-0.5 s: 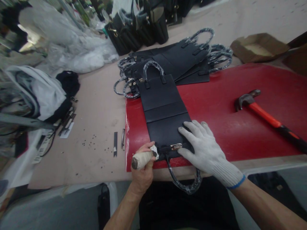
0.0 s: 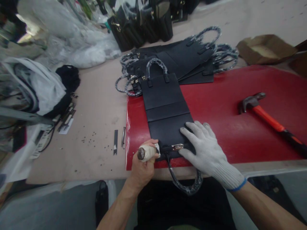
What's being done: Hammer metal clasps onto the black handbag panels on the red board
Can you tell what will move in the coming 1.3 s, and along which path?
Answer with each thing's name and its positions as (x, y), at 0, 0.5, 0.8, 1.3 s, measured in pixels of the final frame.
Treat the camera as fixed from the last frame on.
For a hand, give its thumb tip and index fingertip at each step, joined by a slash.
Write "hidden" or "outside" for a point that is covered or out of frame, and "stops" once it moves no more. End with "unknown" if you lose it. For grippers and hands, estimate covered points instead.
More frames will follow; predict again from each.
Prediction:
red and black claw hammer: (275, 125) (275, 125) (282, 132) outside
metal punch wrapped in white tape: (147, 152) (151, 150) (153, 147) (158, 146)
left hand: (156, 153)/(155, 148) (160, 152)/(159, 144) (161, 152)/(160, 143) (161, 152)/(163, 148)
right hand: (182, 147)/(182, 131) (206, 145)/(204, 130) (293, 143)/(293, 135) outside/(303, 143)

